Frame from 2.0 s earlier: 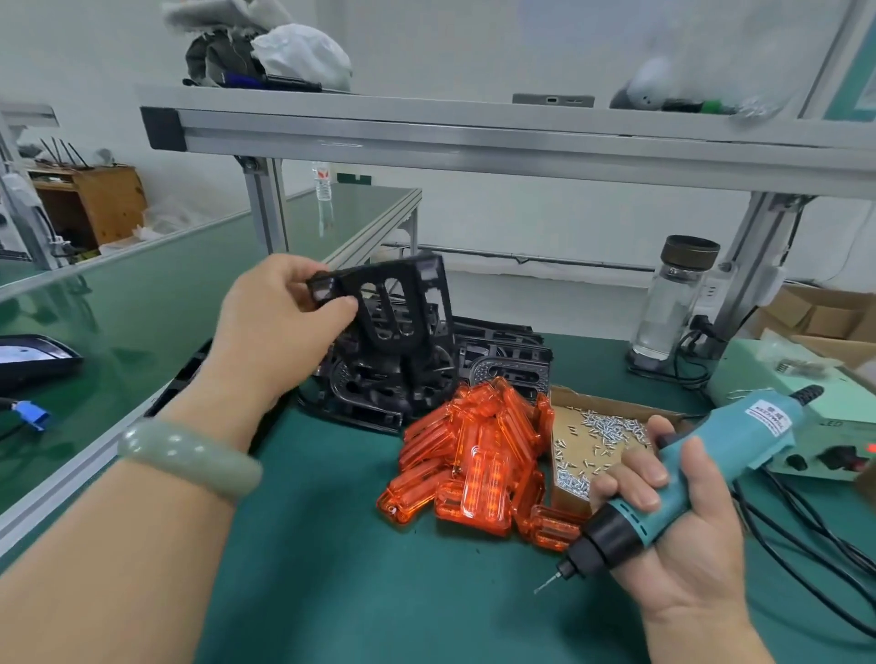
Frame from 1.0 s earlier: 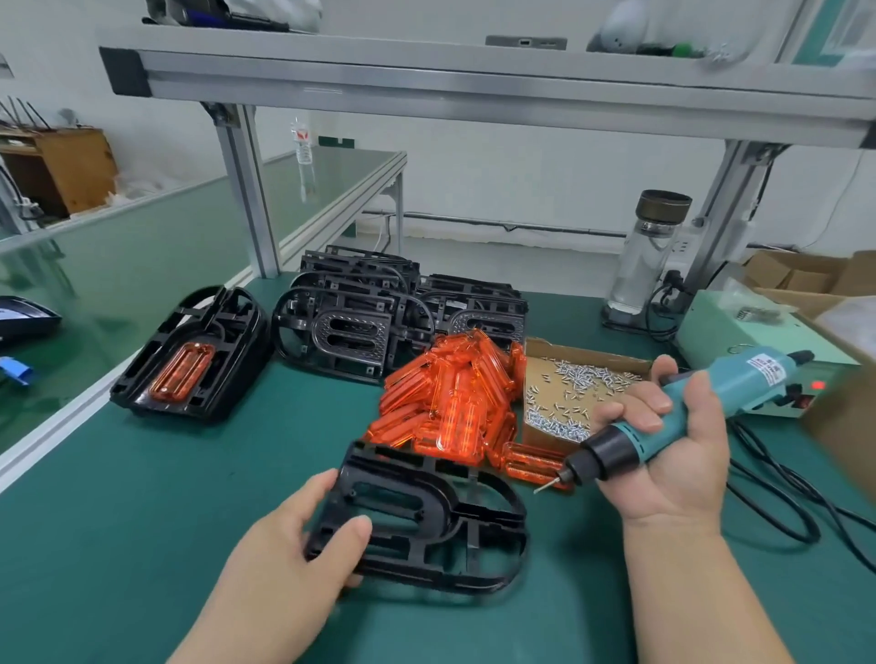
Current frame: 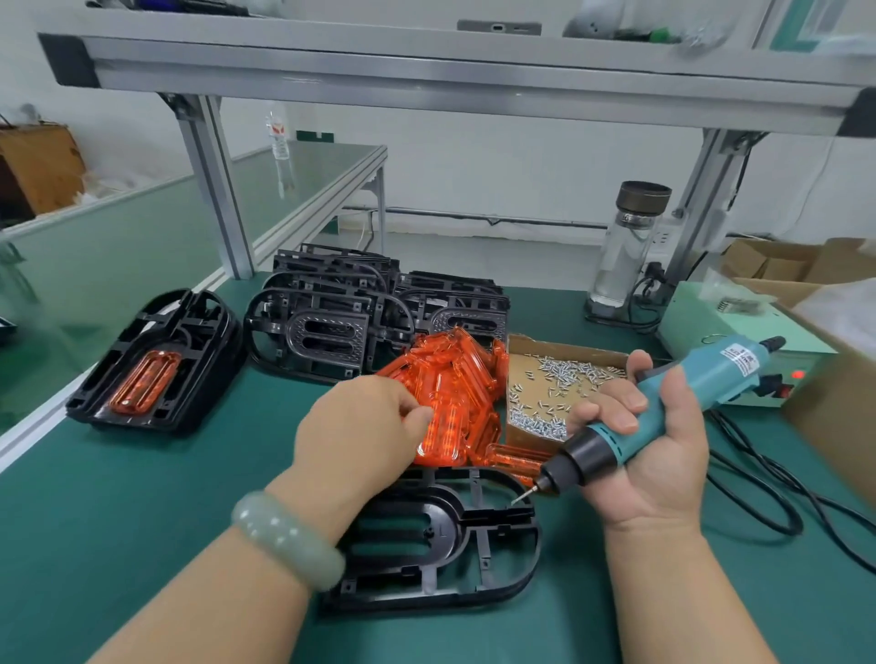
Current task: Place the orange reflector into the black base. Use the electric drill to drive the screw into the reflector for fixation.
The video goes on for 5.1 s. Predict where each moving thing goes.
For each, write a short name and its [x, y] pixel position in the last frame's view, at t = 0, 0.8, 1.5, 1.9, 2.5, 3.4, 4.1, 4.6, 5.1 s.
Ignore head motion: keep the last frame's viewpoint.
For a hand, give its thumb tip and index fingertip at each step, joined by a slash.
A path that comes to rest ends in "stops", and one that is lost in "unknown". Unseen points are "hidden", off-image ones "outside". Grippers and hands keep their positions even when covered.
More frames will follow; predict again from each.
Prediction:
teal electric screwdriver: [654, 412] [638, 413] [636, 412] [633, 411] [634, 410] [645, 406] [651, 400] [660, 399] [659, 400]
orange reflector: [445, 422] [431, 413] [385, 498] [395, 531] [397, 530] [432, 534] stops
left hand: [429, 396]/[413, 420] [421, 381]/[412, 406] [411, 461]/[389, 473] [422, 493]/[403, 502] [390, 524]/[405, 509] [528, 364]/[555, 353] [536, 399]/[532, 405] [539, 393]/[545, 406] [553, 365]/[552, 376]
right hand: [666, 365]/[640, 358] [647, 367]/[619, 358] [640, 368]/[612, 359] [632, 370]/[608, 361] [633, 369]/[608, 361] [650, 365]/[622, 352] [677, 358]/[625, 345] [696, 365]/[640, 344] [687, 359]/[638, 346]

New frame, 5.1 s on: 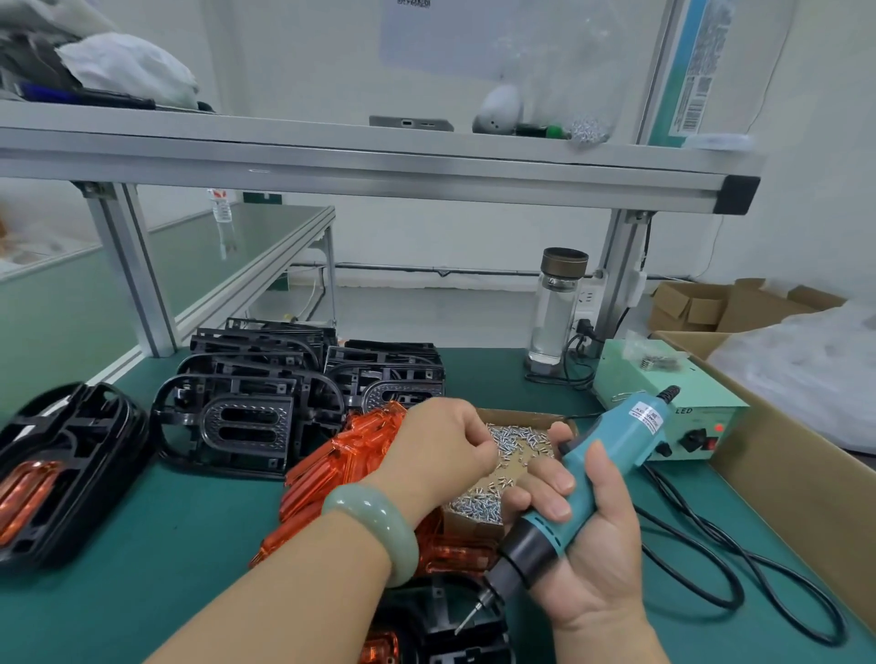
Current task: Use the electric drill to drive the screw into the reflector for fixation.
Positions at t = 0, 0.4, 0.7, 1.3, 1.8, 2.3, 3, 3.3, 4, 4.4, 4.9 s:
teal electric screwdriver: [582, 490] [567, 491] [555, 501] [565, 516] [565, 517] [560, 514] [563, 517] [565, 516] [592, 495] [584, 469] [576, 465]
small silver screw: hidden hidden [339, 546] [399, 543] [406, 548] [407, 551] [406, 555] [409, 556] [431, 590] [445, 625] [446, 634]
left hand: [485, 444]/[484, 457] [380, 502]/[380, 491] [327, 564]/[346, 538] [377, 562]/[389, 549] [381, 558]/[397, 573] [386, 565]/[396, 589] [389, 572]/[392, 556] [391, 573]/[398, 580] [387, 632]/[413, 606] [406, 632]/[415, 620] [416, 632]/[422, 622]
right hand: [601, 450]/[560, 428] [576, 444]/[552, 436] [558, 450]/[543, 443] [569, 459]/[556, 460] [565, 448]/[549, 469] [558, 449]/[548, 466] [566, 458]/[554, 457] [567, 459]/[554, 454] [573, 446]/[563, 442] [537, 444]/[530, 438] [532, 447]/[523, 439]

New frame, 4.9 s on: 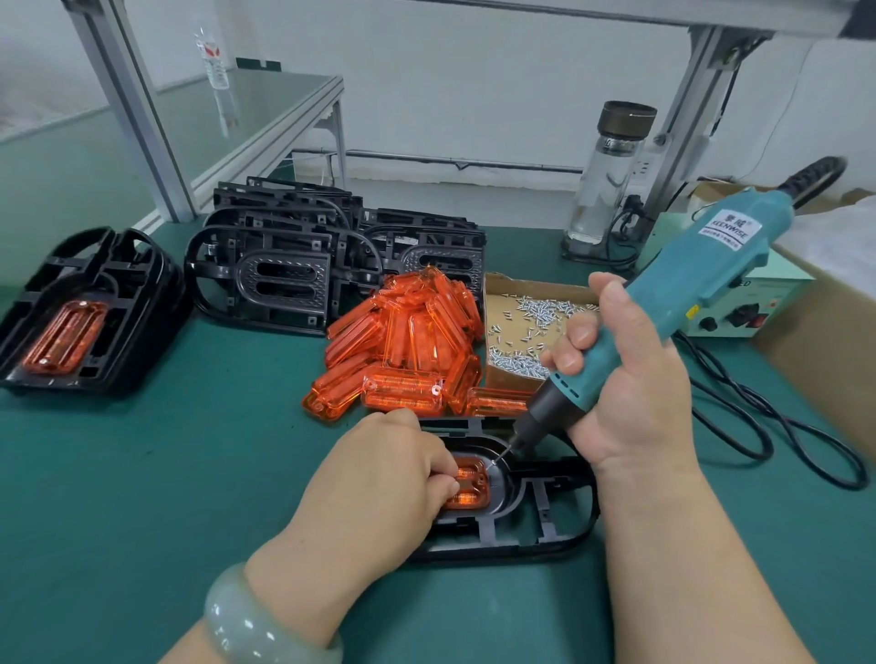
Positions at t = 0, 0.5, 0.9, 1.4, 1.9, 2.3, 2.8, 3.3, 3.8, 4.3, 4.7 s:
teal electric screwdriver: [650, 304] [649, 301] [645, 295] [633, 283] [619, 273] [615, 270] [609, 277] [625, 286] [668, 298] [679, 315] [668, 317]
left hand: [469, 455]/[472, 451] [467, 458]/[472, 457] [466, 462]/[470, 457] [468, 459]/[472, 453] [475, 467]/[478, 451] [473, 465]/[473, 456] [476, 465]/[471, 457] [476, 464]/[474, 454] [470, 461]/[474, 451] [489, 353]/[503, 344] [519, 344]/[544, 334]
right hand: [604, 286]/[591, 282] [590, 289]/[578, 282] [578, 289]/[566, 281] [552, 298]/[545, 281] [550, 297]/[521, 273] [523, 308]/[524, 284] [520, 328]/[527, 300] [547, 309]/[536, 284] [613, 289]/[599, 275] [647, 287]/[626, 281] [641, 284]/[620, 280]

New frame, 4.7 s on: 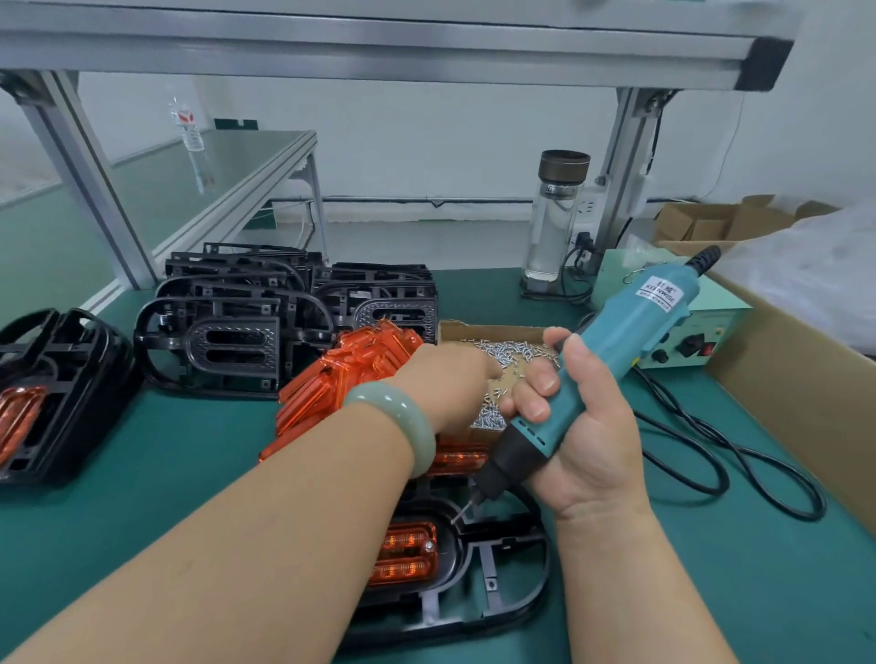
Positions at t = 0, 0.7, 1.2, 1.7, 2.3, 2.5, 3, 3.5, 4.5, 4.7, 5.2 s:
teal electric screwdriver: [593, 370] [582, 369] [583, 371] [587, 375] [584, 387] [572, 392] [560, 400] [566, 405] [573, 399] [571, 401] [567, 407]
left hand: [472, 394]/[497, 381] [467, 384]/[471, 397] [477, 378]/[488, 384] [491, 366]/[498, 371] [389, 362]/[409, 349] [363, 427]/[365, 406] [354, 444]/[359, 419] [377, 453]/[396, 447] [393, 449]/[405, 476] [388, 451]/[396, 494] [387, 444]/[392, 489]
right hand: [563, 339]/[547, 335] [553, 341]/[537, 337] [559, 339]/[540, 336] [570, 342]/[550, 337] [573, 341]/[555, 339] [566, 342]/[550, 341] [560, 347]/[550, 355] [575, 349]/[564, 360] [568, 343]/[558, 360] stops

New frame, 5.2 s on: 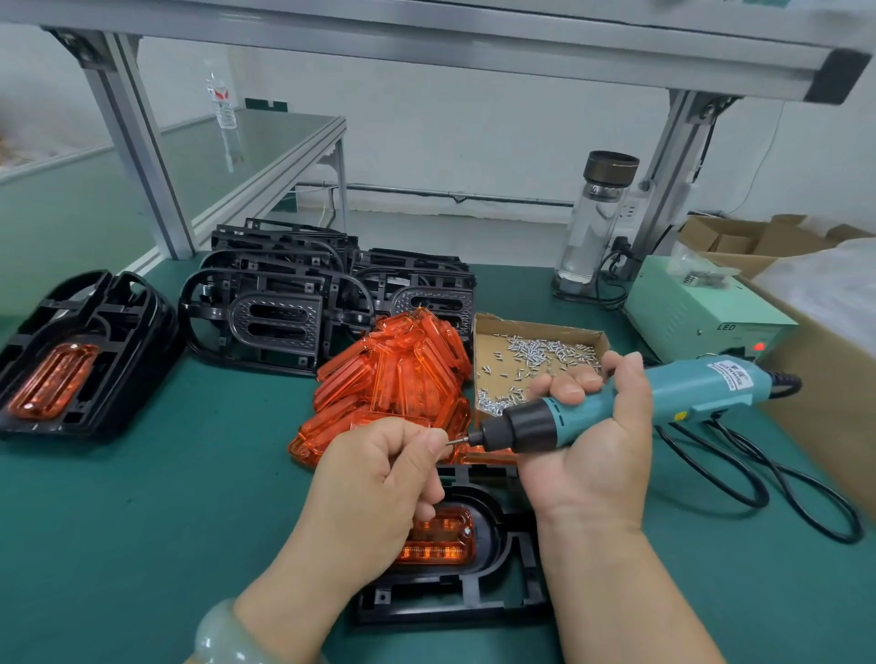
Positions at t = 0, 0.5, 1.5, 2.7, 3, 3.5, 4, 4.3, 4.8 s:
teal electric screwdriver: [619, 405] [617, 408] [627, 405] [596, 375] [593, 364] [583, 358] [579, 350] [563, 338] [540, 333]
black plastic base: [464, 544] [464, 544] [464, 544] [495, 547] [486, 552] stops
orange reflector: [428, 534] [428, 534] [428, 534] [468, 539] stops
small silver screw: [467, 531] [467, 531] [467, 531] [508, 532] [507, 533] [507, 533] [507, 533] hidden hidden
small silver screw: [448, 444] [443, 443] [445, 449] [437, 524] [433, 527] [428, 534] [428, 534] [423, 536] hidden
left hand: [435, 427]/[439, 472] [434, 423]/[455, 453] [403, 478]/[404, 484] [450, 566]/[447, 514] [452, 563]/[445, 516] [448, 557]/[444, 507] [448, 560]/[443, 505] [447, 558]/[442, 505] [454, 563]/[450, 521]
right hand: [624, 346]/[613, 363] [624, 345]/[609, 364] [634, 348]/[618, 363] [549, 340]/[554, 354] [532, 338]/[542, 355] [524, 346]/[524, 347] [517, 347]/[516, 344] [484, 349]/[487, 335] [464, 364]/[453, 322]

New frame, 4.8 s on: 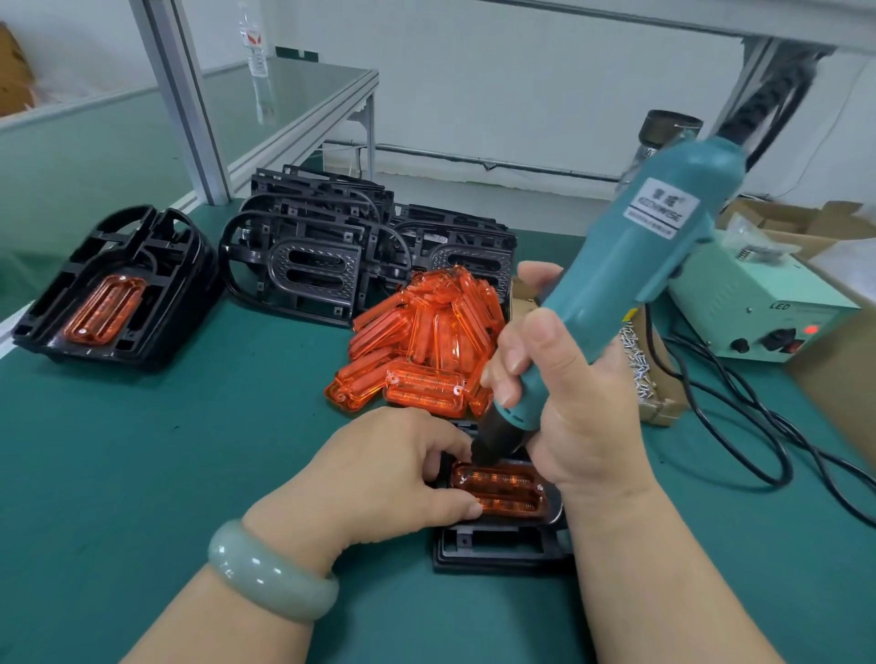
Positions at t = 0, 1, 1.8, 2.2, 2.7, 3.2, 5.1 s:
teal electric screwdriver: [609, 281] [607, 287] [602, 286] [614, 289] [626, 297] [704, 312] [676, 360]
black plastic base: [523, 498] [523, 498] [523, 498] [523, 498] [523, 498] [526, 502] [111, 250]
orange reflector: [498, 490] [498, 490] [498, 490] [498, 490] [498, 490] [499, 492] [98, 286]
left hand: [486, 510]/[483, 471] [486, 512]/[466, 487] [490, 515]/[496, 482] [487, 513]/[463, 487] [489, 514]/[466, 483] [488, 488]/[485, 454] [167, 280]/[60, 235]
right hand: [529, 306]/[511, 269] [513, 325]/[506, 281] [500, 335]/[513, 313] [517, 316]/[510, 277] [530, 320]/[527, 291] [651, 295]/[635, 275] [659, 258]/[586, 236]

